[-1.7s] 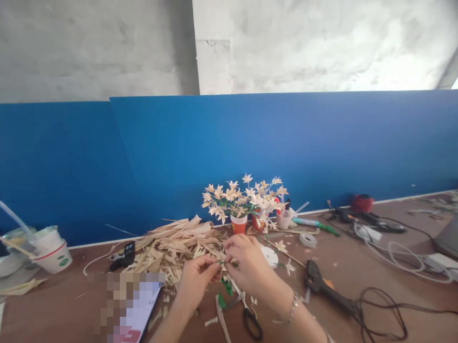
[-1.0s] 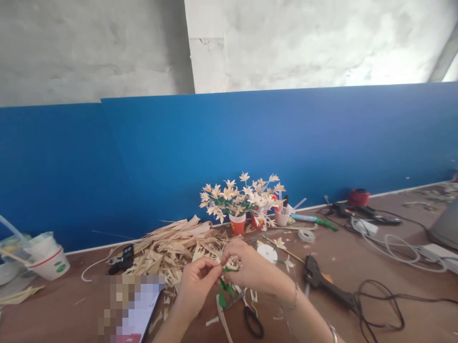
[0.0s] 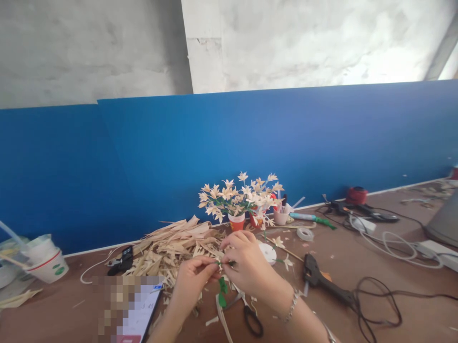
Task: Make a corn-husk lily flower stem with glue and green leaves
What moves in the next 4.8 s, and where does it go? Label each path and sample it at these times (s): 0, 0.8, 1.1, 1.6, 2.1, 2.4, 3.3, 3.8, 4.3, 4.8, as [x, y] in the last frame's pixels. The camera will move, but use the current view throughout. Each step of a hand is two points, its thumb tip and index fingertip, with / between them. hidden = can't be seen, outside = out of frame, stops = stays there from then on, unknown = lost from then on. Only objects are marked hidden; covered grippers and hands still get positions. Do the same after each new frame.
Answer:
wire flower stem with green tape and husk blossoms: [221, 266] [222, 270] [222, 271] [231, 279] [233, 278] [232, 276] [232, 275] [229, 279] [224, 277] [226, 282]
small corn-husk lily blossom: [278, 242] [278, 242] [278, 242] [278, 242] hidden hidden [275, 236] [247, 256] [237, 266] [241, 285]
left hand: [219, 264]/[219, 265] [221, 268]/[220, 272] [220, 271]/[220, 272] [223, 274]/[222, 277] [225, 272]/[223, 275] [225, 271]/[223, 274] [224, 271]/[223, 273] [223, 272]/[218, 276] [219, 270]/[215, 274] [222, 274]/[217, 277]
right hand: [226, 261]/[223, 268] [227, 269]/[224, 272] [226, 270]/[225, 276] [242, 261]/[241, 265] [275, 246]/[271, 251] [279, 234]/[281, 230] [275, 243]/[274, 243] [236, 259]/[235, 257] [224, 277]/[222, 273] [230, 280]/[225, 278]

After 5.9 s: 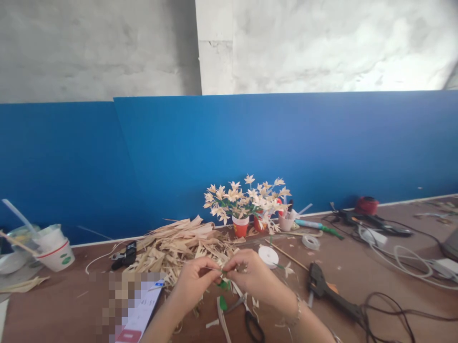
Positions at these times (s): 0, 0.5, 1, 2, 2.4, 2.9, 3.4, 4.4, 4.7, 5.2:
wire flower stem with green tape and husk blossoms: [223, 272] [225, 273] [223, 276] [221, 273] [225, 279] [220, 270] [226, 286] [219, 265] [220, 268] [225, 280]
left hand: [221, 272]/[222, 274] [221, 274]/[222, 280] [220, 278]/[221, 279] [221, 274]/[221, 274] [225, 276]/[223, 282] [218, 273]/[219, 273] [223, 282]/[221, 285] [222, 267]/[217, 269] [218, 268]/[218, 267] [221, 279]/[222, 282]
right hand: [229, 274]/[223, 275] [231, 279]/[226, 270] [229, 279]/[228, 282] [230, 273]/[225, 280] [230, 283]/[225, 282] [229, 270]/[228, 278] [230, 290]/[230, 294] [229, 264]/[228, 271] [228, 264]/[226, 272] [231, 286]/[228, 291]

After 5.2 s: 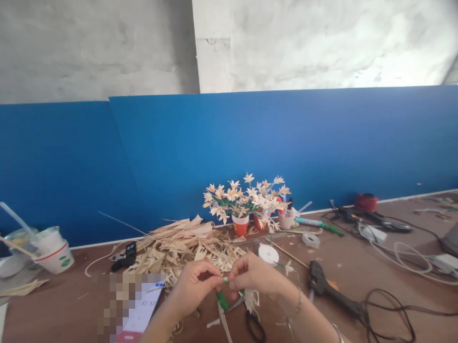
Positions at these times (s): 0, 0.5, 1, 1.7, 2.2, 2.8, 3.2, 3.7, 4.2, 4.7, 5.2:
wire flower stem with green tape and husk blossoms: [225, 280] [222, 268] [221, 265] [224, 273] [220, 270] [221, 273] [219, 271] [226, 287] [228, 281] stops
small corn-husk lily blossom: [288, 268] [288, 268] [288, 268] [288, 268] [288, 268] [288, 268] [288, 268] [288, 268] [281, 270] [273, 272] [266, 274]
left hand: [222, 279]/[222, 282] [224, 269]/[221, 272] [221, 266]/[219, 270] [222, 266]/[216, 274] [219, 266]/[217, 270] [221, 268]/[217, 273] [215, 271]/[218, 271] [222, 279]/[220, 284] [221, 270]/[217, 276] [221, 269]/[217, 276] [224, 272]/[220, 279]
right hand: [231, 286]/[228, 290] [230, 265]/[230, 274] [229, 264]/[227, 274] [226, 275]/[224, 273] [229, 268]/[225, 274] [224, 282]/[223, 278] [228, 273]/[225, 280] [227, 288]/[225, 295] [277, 259]/[274, 255] [274, 260]/[272, 257] [255, 260]/[252, 261]

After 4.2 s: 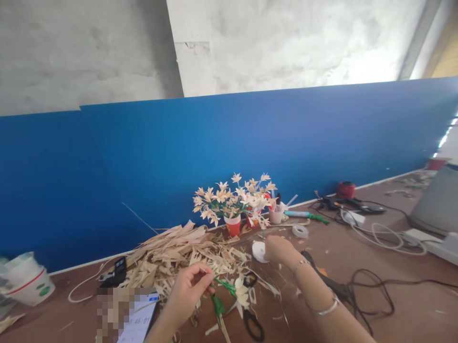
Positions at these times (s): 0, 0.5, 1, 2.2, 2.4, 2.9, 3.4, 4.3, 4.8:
wire flower stem with green tape and husk blossoms: [223, 284] [222, 284] [224, 285] [215, 272] [215, 273] [217, 280] [217, 276] [215, 284] [214, 276]
small corn-husk lily blossom: [273, 265] [266, 268] [259, 271] hidden hidden hidden hidden hidden hidden
left hand: [215, 273]/[212, 280] [215, 272]/[212, 280] [218, 275]/[215, 282] [215, 268]/[214, 274] [215, 269]/[214, 273] [215, 279]/[214, 279] [214, 273]/[212, 276] [212, 284]/[214, 288] [215, 278]/[215, 278]
right hand: [270, 254]/[267, 250] [267, 255]/[265, 252] [249, 258]/[246, 260] [222, 274]/[220, 277] [221, 272]/[220, 279] [223, 284]/[218, 286] [220, 280]/[216, 276] [216, 292]/[218, 294] [222, 276]/[219, 283]

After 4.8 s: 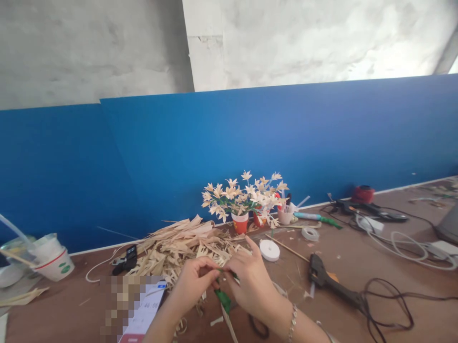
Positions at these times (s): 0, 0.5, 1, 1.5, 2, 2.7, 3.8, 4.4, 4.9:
wire flower stem with green tape and husk blossoms: [221, 271] [223, 275] [223, 272] [222, 270] [223, 284] [220, 272] stops
right hand: [229, 272]/[226, 278] [225, 276]/[227, 280] [228, 275]/[226, 273] [229, 271]/[228, 280] [225, 288]/[227, 291] [228, 266]/[225, 273] [224, 273]/[226, 276] [228, 273]/[225, 272] [228, 275]/[226, 280]

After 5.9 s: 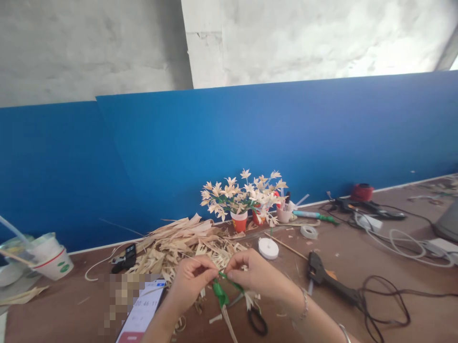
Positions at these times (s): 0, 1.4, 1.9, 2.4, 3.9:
right hand: [231, 276]/[225, 275] [227, 263]/[227, 271] [226, 278]/[225, 281] [226, 276]/[223, 276] [273, 235]/[276, 244]

